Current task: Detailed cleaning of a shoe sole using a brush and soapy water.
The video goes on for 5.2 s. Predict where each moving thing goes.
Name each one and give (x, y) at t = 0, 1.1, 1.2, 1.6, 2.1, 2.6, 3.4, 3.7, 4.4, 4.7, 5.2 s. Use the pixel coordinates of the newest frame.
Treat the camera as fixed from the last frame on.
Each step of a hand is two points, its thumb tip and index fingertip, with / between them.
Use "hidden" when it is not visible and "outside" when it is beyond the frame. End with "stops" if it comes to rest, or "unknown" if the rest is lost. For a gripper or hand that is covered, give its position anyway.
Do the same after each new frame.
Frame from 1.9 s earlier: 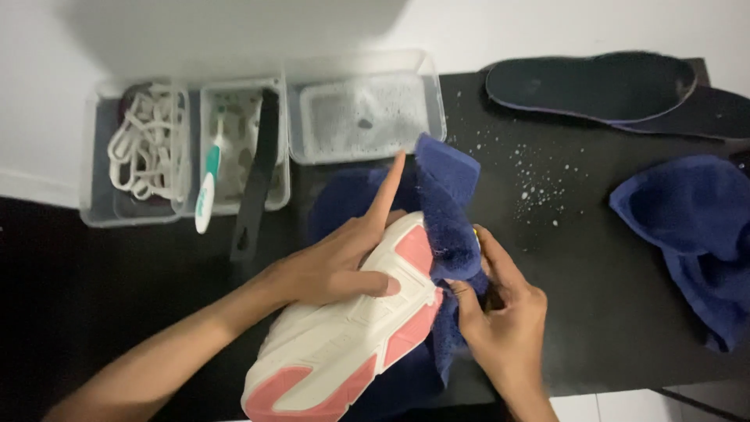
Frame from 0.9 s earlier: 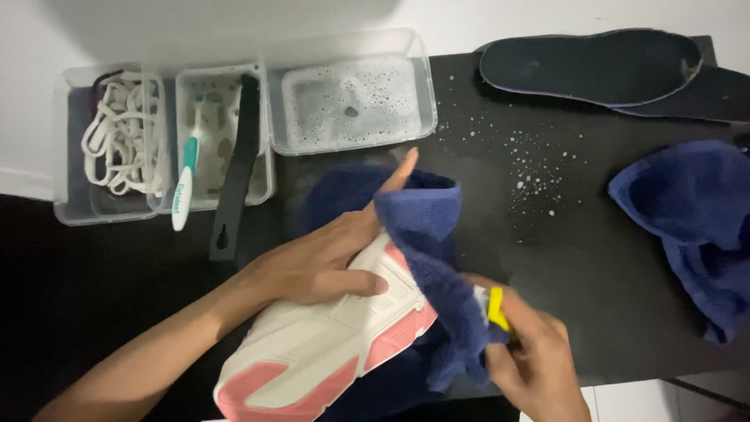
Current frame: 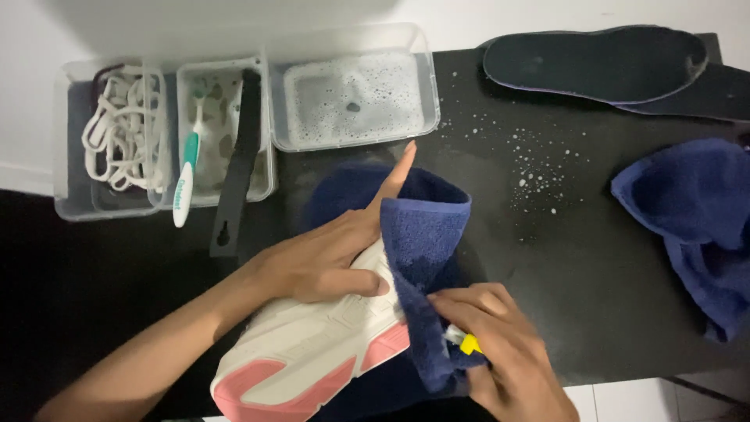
white and pink sneaker: (328, 328) (329, 315) (330, 317) (339, 317) (340, 318) (341, 319) (342, 320) (342, 321) (345, 316) (344, 318) (349, 309)
yellow-handled brush: (478, 349) (515, 325) (485, 344) (590, 300) (517, 317) (525, 308) (514, 230) (501, 229) (540, 207) (548, 206) (516, 204)
dark blue towel: (422, 275) (415, 268) (416, 274) (467, 275) (455, 264) stops
left hand: (387, 282)/(420, 158) (395, 274)/(403, 145) (383, 277)/(405, 146) (382, 280)/(407, 150) (387, 280)/(411, 155) (387, 285)/(417, 157) (387, 285)/(420, 156) (390, 292)/(425, 159) (389, 290)/(431, 162) (386, 291)/(428, 163) (383, 282)/(431, 172)
right hand: (469, 365)/(433, 306) (485, 347)/(444, 292) (456, 347)/(428, 294) (560, 300)/(594, 259) (450, 335)/(451, 315) (434, 314)/(455, 310) (429, 301)/(460, 275) (426, 297)/(476, 279) (445, 263)/(509, 252) (452, 278)/(509, 273) (453, 281)/(474, 245)

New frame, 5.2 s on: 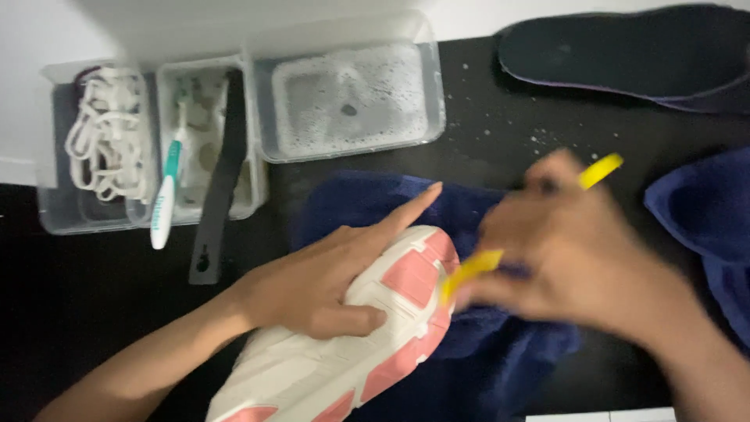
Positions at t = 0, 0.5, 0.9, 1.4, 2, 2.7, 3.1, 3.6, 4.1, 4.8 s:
white and pink sneaker: (337, 345) (333, 347) (324, 357) (327, 360) (332, 346) (342, 344) (366, 348) (356, 338) (353, 349) (346, 351)
yellow-handled brush: (530, 225) (551, 378) (502, 351) (475, 390) (541, 311) (535, 238) (397, 161) (241, 70) (267, 68) (427, 112)
dark blue towel: (471, 316) (479, 295) (443, 323) (462, 306) (480, 294) stops
left hand: (376, 314)/(433, 188) (375, 313)/(437, 191) (372, 320)/(434, 189) (384, 327)/(437, 188) (377, 312)/(437, 187) (391, 300)/(414, 164) (419, 314)/(445, 223) (403, 312)/(449, 215) (394, 322)/(449, 218) (398, 313)/(439, 226)
right hand: (455, 311)/(481, 267) (517, 377)/(495, 380) (463, 336)/(452, 309) (459, 382)/(433, 347) (514, 304)/(520, 292) (540, 257)/(536, 218) (401, 172)/(383, 156) (279, 61)/(234, 68) (286, 64)/(276, 104) (423, 123)/(412, 96)

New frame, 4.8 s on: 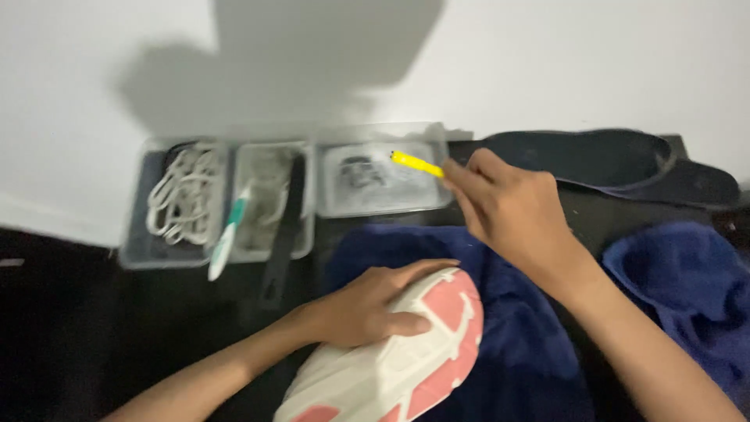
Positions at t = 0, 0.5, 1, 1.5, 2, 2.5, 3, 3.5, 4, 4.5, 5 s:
white and pink sneaker: (381, 362) (415, 339) (433, 331) (423, 336) (418, 336) (421, 336) (418, 342) stops
yellow-handled brush: (452, 176) (529, 228) (543, 259) (526, 291) (523, 277) (534, 279) (534, 275) (536, 270) (553, 255) (539, 288) (542, 274)
left hand: (428, 327)/(458, 262) (451, 314)/(476, 261) (457, 321)/(485, 252) (449, 330)/(481, 254) (449, 326)/(471, 262) (455, 333)/(483, 275) (460, 341)/(488, 267) (461, 344)/(487, 267) (463, 347)/(488, 269) (468, 353)/(491, 271) (463, 344)/(487, 266)
right hand: (449, 183)/(442, 164) (504, 246)/(496, 230) (488, 309)/(537, 285) (472, 326)/(515, 308) (466, 307)/(505, 298) (458, 313)/(522, 303) (491, 267)/(518, 306) (495, 259)/(512, 291) (516, 240)/(541, 284) (495, 280)/(514, 318) (498, 260)/(523, 302)

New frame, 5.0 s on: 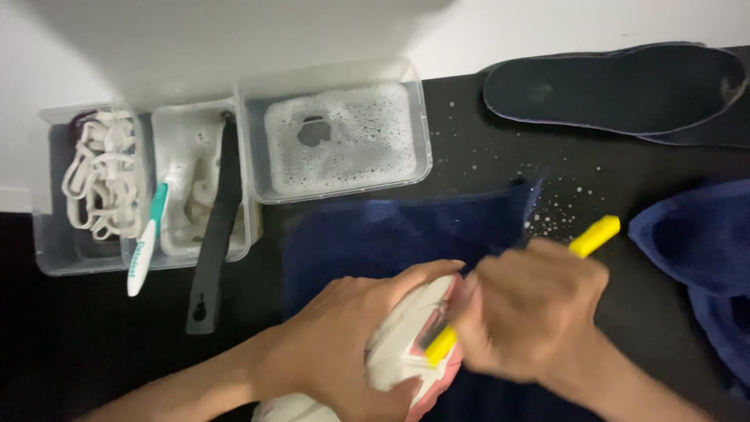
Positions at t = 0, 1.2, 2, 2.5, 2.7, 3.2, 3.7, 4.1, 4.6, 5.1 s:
white and pink sneaker: (371, 384) (372, 396) (379, 399) (380, 399) (382, 400) (384, 400) (379, 397) (379, 402) (378, 398) (376, 393)
yellow-handled brush: (523, 290) (530, 294) (552, 296) (535, 302) (542, 316) (556, 289) (542, 284) (517, 322) (536, 317) (538, 288)
left hand: (420, 387)/(460, 265) (419, 394)/(462, 267) (425, 398)/(464, 272) (431, 394)/(465, 276) (432, 401)/(467, 279) (432, 401)/(465, 280) (431, 394)/(461, 271) (428, 406)/(467, 278) (425, 398)/(463, 271) (425, 394)/(463, 269)
right hand: (465, 276)/(500, 319) (478, 280)/(511, 317) (495, 279)/(530, 326) (475, 300)/(509, 328) (492, 303)/(524, 344) (508, 260)/(536, 318) (498, 267)/(525, 311) (474, 323)/(498, 354) (486, 307)/(516, 342) (503, 270)/(527, 317)

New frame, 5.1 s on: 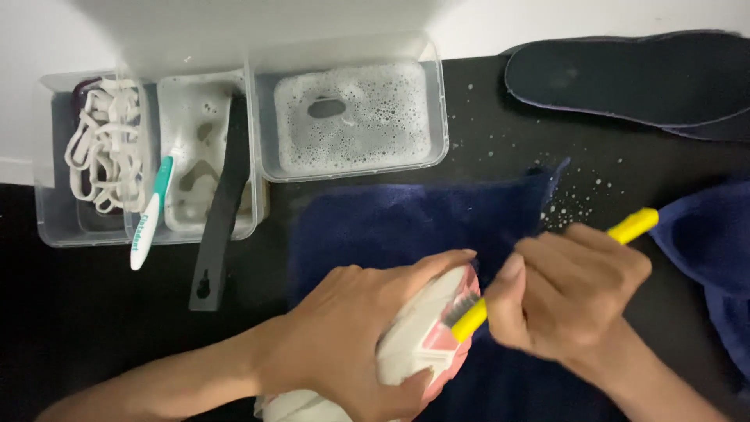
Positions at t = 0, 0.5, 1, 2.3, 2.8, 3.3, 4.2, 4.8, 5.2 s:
white and pink sneaker: (380, 377) (377, 371) (377, 369) (374, 362) (373, 367) (375, 362) (375, 364) stops
yellow-handled brush: (554, 275) (537, 266) (534, 257) (533, 272) (537, 260) (521, 276) (540, 256) (510, 276) (539, 248)
left hand: (431, 380)/(474, 255) (427, 372)/(469, 250) (426, 365)/(465, 248) (413, 363)/(466, 246) stops
right hand: (519, 256)/(539, 306) (506, 256)/(521, 293) (493, 247)/(521, 279) (487, 282)/(513, 302) (487, 269)/(522, 295) (470, 288)/(507, 313) (486, 278)/(514, 291) (456, 300)/(486, 302) (489, 262)/(511, 272)

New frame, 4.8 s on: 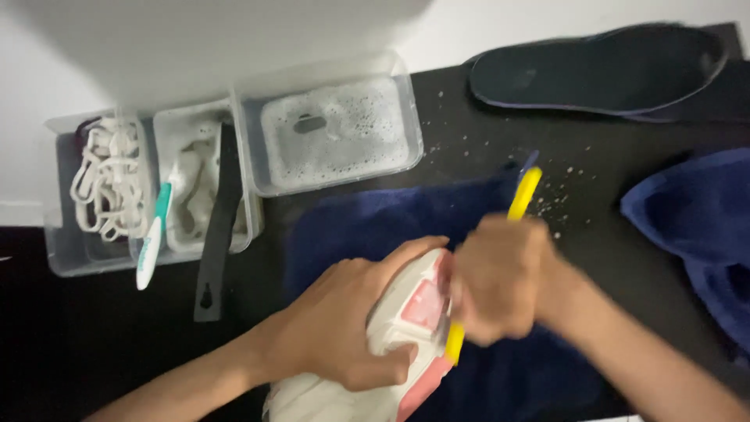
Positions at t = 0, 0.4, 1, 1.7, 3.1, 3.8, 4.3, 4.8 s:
yellow-handled brush: (493, 265) (517, 237) (504, 260) (519, 250) (499, 244) (504, 270) (500, 262) (513, 241)
right hand: (444, 291)/(475, 292) (473, 253)/(495, 262) (459, 279)/(494, 294) (466, 267)/(503, 285) (460, 251)/(486, 265) (461, 298)/(497, 311) (460, 282)/(491, 293) (472, 259)/(497, 267)

